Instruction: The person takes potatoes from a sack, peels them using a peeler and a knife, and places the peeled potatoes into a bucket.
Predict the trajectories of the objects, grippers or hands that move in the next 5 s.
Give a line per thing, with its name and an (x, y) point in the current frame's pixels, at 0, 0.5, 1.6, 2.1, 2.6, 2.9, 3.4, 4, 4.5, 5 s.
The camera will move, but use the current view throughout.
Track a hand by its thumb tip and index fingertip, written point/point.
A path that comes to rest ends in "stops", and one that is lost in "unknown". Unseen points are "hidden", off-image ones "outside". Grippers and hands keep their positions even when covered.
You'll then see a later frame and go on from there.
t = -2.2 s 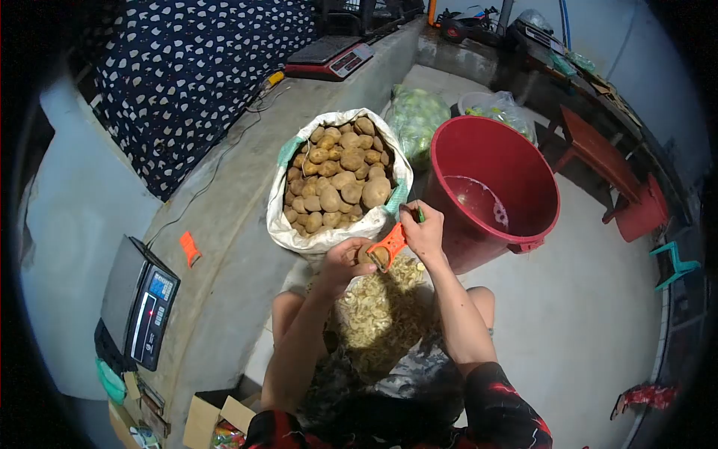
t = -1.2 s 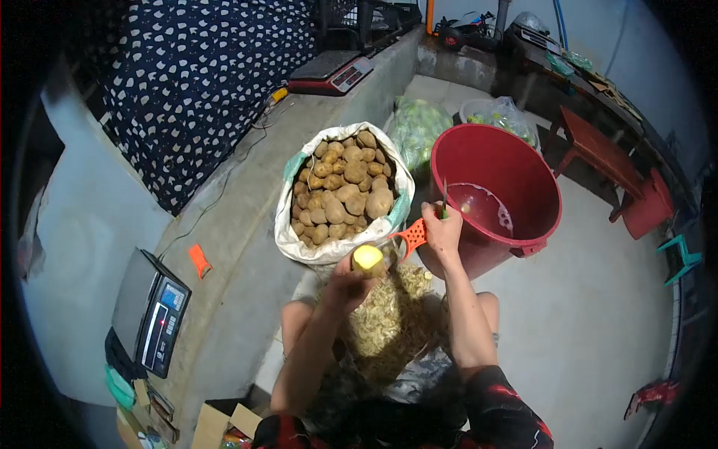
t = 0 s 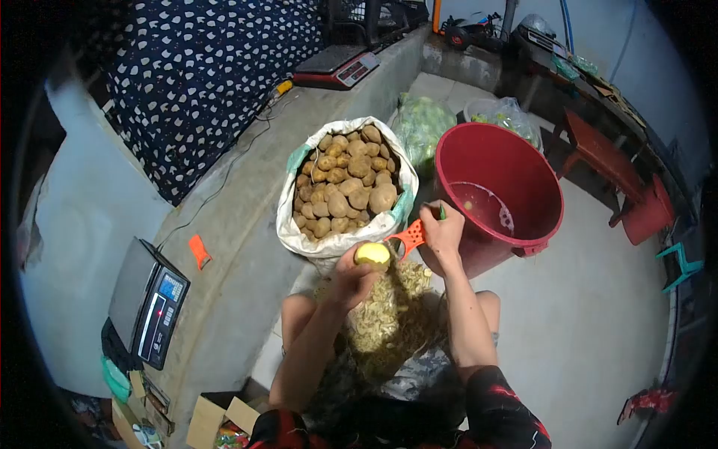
orange vegetable peeler: (409, 238) (377, 290) (399, 252) (414, 237) (402, 248) (400, 254) (404, 250) (399, 255) (419, 238) (405, 252)
green-handled knife: (442, 210) (377, 259) (433, 219) (448, 204) (434, 215) (432, 215) (437, 209) (432, 217) (446, 206) (437, 214)
potato: (372, 257) (355, 247) (379, 263) (373, 263) (380, 263) (379, 263) (378, 264) (375, 264) (373, 266) (380, 267)
left hand: (369, 270)/(377, 246) (360, 262)/(353, 233) (380, 277)/(378, 248) (372, 277)/(377, 250) (382, 280)/(383, 249) (379, 276)/(380, 249) (379, 274)/(384, 251) (377, 280)/(379, 251) (374, 278)/(380, 252) (378, 279)/(386, 254)
right hand: (425, 208)/(428, 212) (376, 265)/(388, 256) (414, 214)/(417, 219) (424, 207)/(423, 207) (416, 214)/(417, 215) (411, 217)/(414, 221) (414, 213)/(418, 219) (411, 215)/(413, 219) (427, 209)/(430, 212) (414, 215)/(419, 218)

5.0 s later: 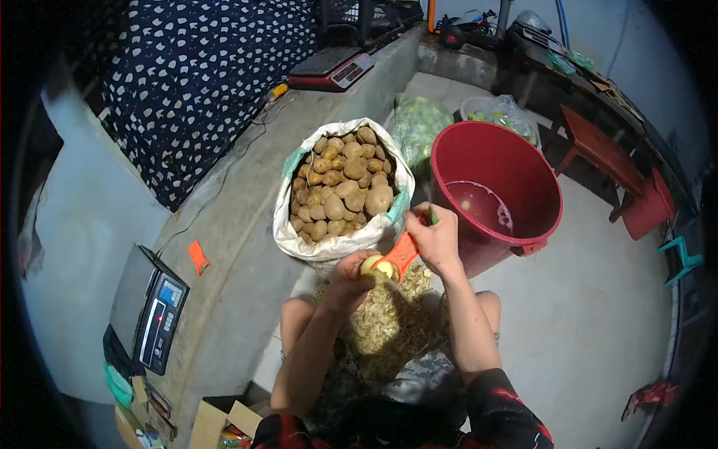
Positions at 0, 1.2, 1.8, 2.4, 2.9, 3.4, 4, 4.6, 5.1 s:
orange vegetable peeler: (401, 254) (403, 256) (409, 243) (410, 242) (399, 251) (413, 236) (413, 237) (384, 259) (397, 244)
green-handled knife: (432, 214) (438, 222) (446, 204) (444, 207) (437, 216) (448, 203) (448, 207) (416, 222) (428, 212)
potato: (376, 269) (378, 269) (373, 266) (383, 261) (374, 264) (371, 261) (374, 263) (361, 271) (364, 276)
left hand: (374, 282)/(382, 256) (374, 284)/(381, 256) (364, 279)/(380, 253) (388, 275)/(387, 249) (373, 277)/(380, 254) (358, 265)/(372, 249) (364, 273)/(377, 253) (352, 258)/(358, 258) (360, 263)/(366, 269)
right hand: (409, 216)/(415, 219) (415, 216)/(420, 214) (416, 210)/(421, 214) (422, 205)/(427, 215) (412, 210)/(417, 216) (424, 204)/(425, 210) (428, 207)/(432, 211) (395, 220)/(400, 222) (408, 213)/(414, 212)

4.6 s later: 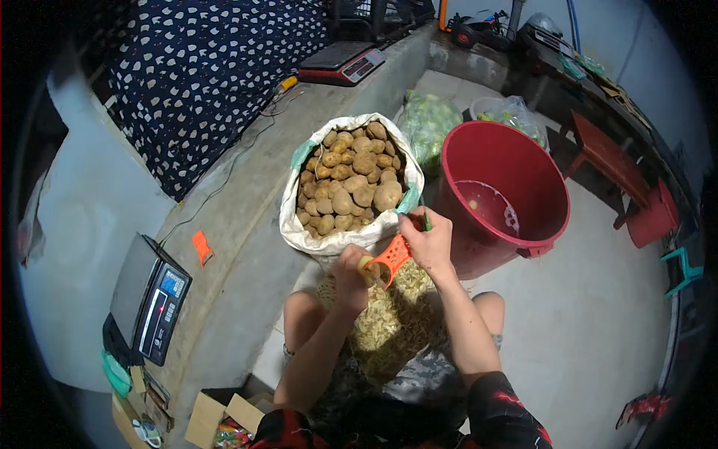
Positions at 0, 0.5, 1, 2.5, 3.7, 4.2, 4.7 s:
orange vegetable peeler: (393, 256) (406, 242) (392, 261) (408, 239) (401, 245) (389, 259) (430, 232)
green-handled knife: (426, 220) (438, 210) (425, 232) (442, 215) (435, 215) (422, 233) (468, 210)
potato: (368, 267) (372, 273) (372, 273) (368, 266) (369, 265) (368, 265) (369, 253)
left hand: (360, 254)/(365, 254) (368, 259)/(374, 266) (368, 257)/(377, 264) (348, 252)/(369, 263) (340, 254)/(370, 260) (336, 250)/(365, 252) (349, 241)/(366, 245)
right hand: (405, 216)/(410, 219) (418, 210)/(424, 210) (406, 222)/(409, 224) (420, 208)/(423, 210) (416, 214)/(421, 210) (401, 225)/(407, 222) (447, 198)/(451, 206)

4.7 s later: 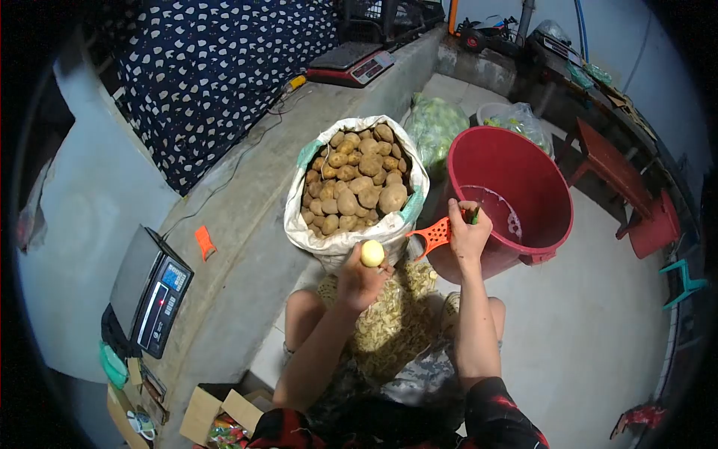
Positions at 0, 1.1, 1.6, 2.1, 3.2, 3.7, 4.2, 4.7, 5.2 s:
orange vegetable peeler: (434, 236) (508, 232) (491, 232) (483, 236) (428, 245) (412, 246) (424, 239) (420, 246) (436, 232)
green-handled knife: (472, 214) (546, 223) (530, 215) (523, 216) (465, 214) (445, 214) (462, 205) (452, 214) (472, 207)
potato: hidden hidden hidden hidden (387, 242) (393, 260) (392, 259) (400, 261) (384, 259)
left hand: (353, 242)/(370, 246) (480, 227)/(485, 210) (328, 247)/(326, 247) (327, 235)/(324, 231) (381, 257)/(387, 235) (395, 275)/(396, 250) (392, 273)/(395, 245) (397, 276)/(399, 244) (383, 274)/(387, 243)
right hand: (452, 202)/(455, 210) (529, 204)/(523, 217) (510, 202)/(506, 215) (502, 205)/(498, 217) (443, 212)/(444, 223) (425, 210)/(428, 221) (439, 203)/(439, 208) (434, 210)/(436, 214) (455, 200)/(455, 202)

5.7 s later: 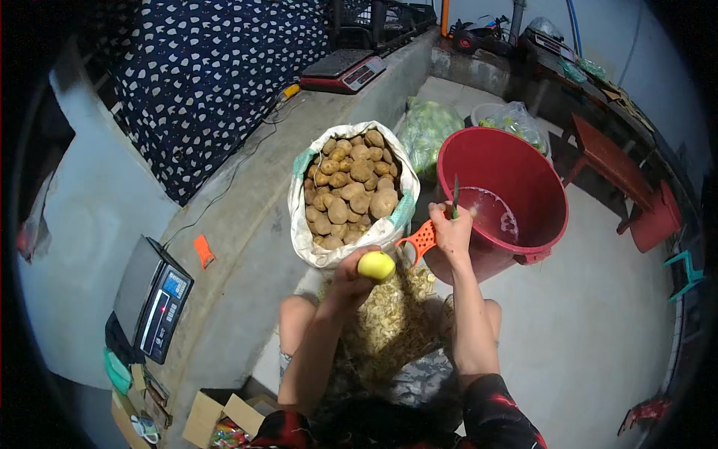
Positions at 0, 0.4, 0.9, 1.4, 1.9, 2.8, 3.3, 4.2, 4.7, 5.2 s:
orange vegetable peeler: (422, 239) (404, 254) (418, 240) (406, 259) (409, 260) (420, 242) (410, 256) (423, 244) (413, 254) (421, 244)
green-handled knife: (454, 203) (439, 219) (451, 212) (438, 226) (442, 223) (452, 212) (445, 217) (456, 203) (445, 219) (456, 205)
potato: (376, 266) (378, 263) (377, 264) (389, 273) (389, 271) (381, 269) (385, 267) (382, 272) (385, 270) (377, 266)
left hand: (374, 284)/(379, 253) (375, 275)/(382, 250) (372, 269)/(386, 251) (392, 291)/(395, 261) (392, 292)/(395, 263) (378, 286)/(385, 256) (383, 285)/(388, 254) (379, 290)/(383, 259) (384, 284)/(385, 257) (371, 273)/(382, 256)
right hand: (433, 206)/(436, 214) (418, 212)/(419, 217) (434, 206)/(436, 211) (418, 221)/(425, 223) (419, 219)/(424, 223) (434, 209)/(437, 209) (420, 215)/(424, 218) (430, 210)/(433, 216) (422, 216)/(426, 220) (431, 209)/(435, 214)

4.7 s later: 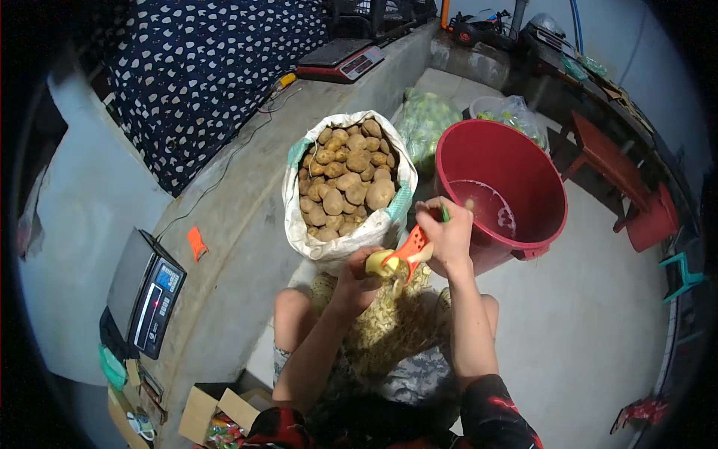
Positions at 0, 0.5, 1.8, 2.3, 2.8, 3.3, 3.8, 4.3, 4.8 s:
orange vegetable peeler: (411, 248) (419, 237) (405, 240) (393, 246) (393, 247) (382, 261) (405, 245) (403, 238) (396, 243)
green-handled knife: (444, 212) (456, 198) (438, 204) (437, 214) (444, 221) (420, 233) (445, 205) (445, 210) (437, 212)
potato: (381, 264) (374, 260) (366, 273) (359, 270) (350, 267) (361, 271) (362, 275) (350, 272) (346, 258)
left hand: (381, 279)/(382, 250) (368, 267)/(378, 249) (356, 255)/(361, 262) (346, 256)/(357, 262) (339, 252)/(349, 257) (349, 254)/(356, 260) (350, 255)/(360, 263) (339, 256)/(351, 259) (333, 246)/(344, 246)
right hand: (421, 209)/(425, 213) (430, 201)/(434, 206) (415, 204)/(420, 209) (410, 209)/(415, 212) (410, 211)/(412, 218) (400, 217)/(406, 220) (415, 207)/(419, 216) (420, 202)/(423, 210) (411, 207)/(413, 216)

